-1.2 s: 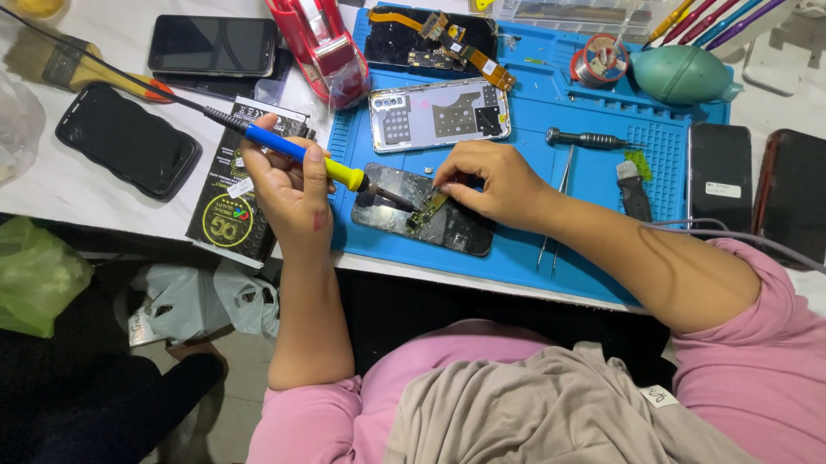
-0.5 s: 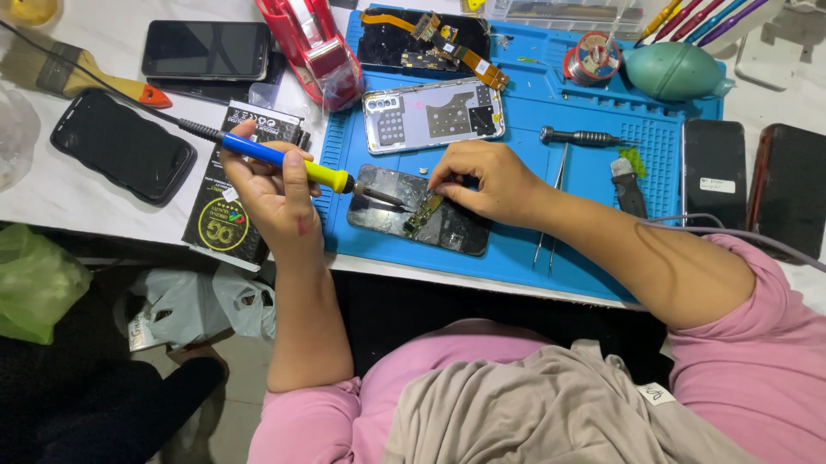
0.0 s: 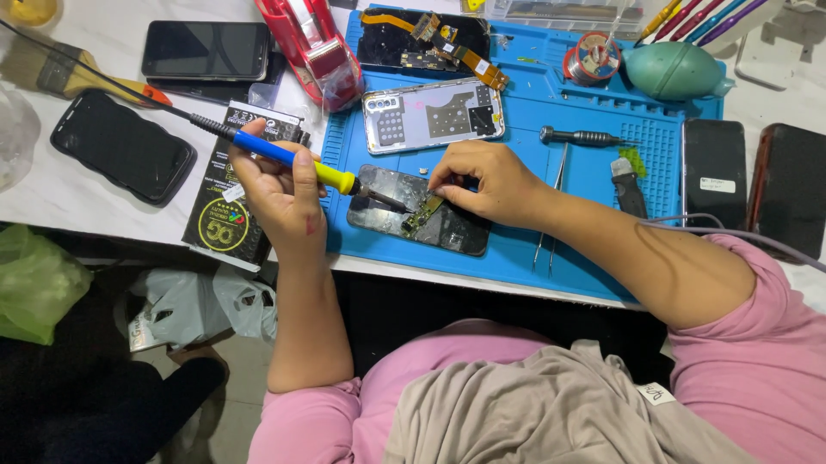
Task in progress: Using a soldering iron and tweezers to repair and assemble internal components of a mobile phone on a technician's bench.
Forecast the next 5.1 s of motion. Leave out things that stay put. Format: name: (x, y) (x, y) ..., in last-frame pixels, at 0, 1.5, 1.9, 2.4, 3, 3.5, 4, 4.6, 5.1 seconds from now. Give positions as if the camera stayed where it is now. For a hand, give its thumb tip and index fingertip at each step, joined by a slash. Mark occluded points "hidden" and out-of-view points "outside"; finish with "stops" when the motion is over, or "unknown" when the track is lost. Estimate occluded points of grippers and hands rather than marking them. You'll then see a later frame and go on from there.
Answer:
blue and yellow soldering iron: (302, 164) (302, 162) (294, 164) (227, 192) (273, 173) (274, 175) (273, 172) (272, 173) (289, 171)
left hand: (300, 151)/(258, 124) (298, 152)/(256, 125) (289, 152)/(247, 126) (215, 182)/(172, 166) (269, 163)/(244, 143) (269, 165)/(247, 147) (268, 166)/(246, 146) (269, 167)/(246, 146) (281, 161)/(261, 139)

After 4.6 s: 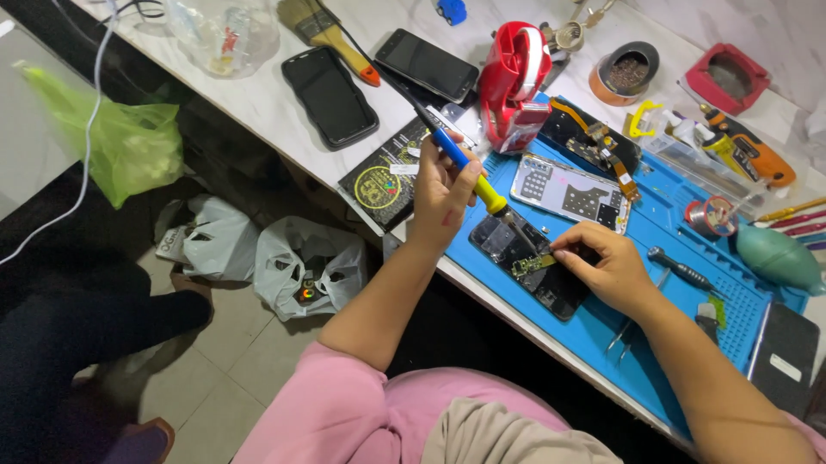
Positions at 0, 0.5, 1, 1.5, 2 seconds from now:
right hand: (556, 253)/(553, 248) (561, 251)/(555, 246) (560, 251)/(554, 247) (560, 251)/(556, 247) (567, 244)/(568, 236)

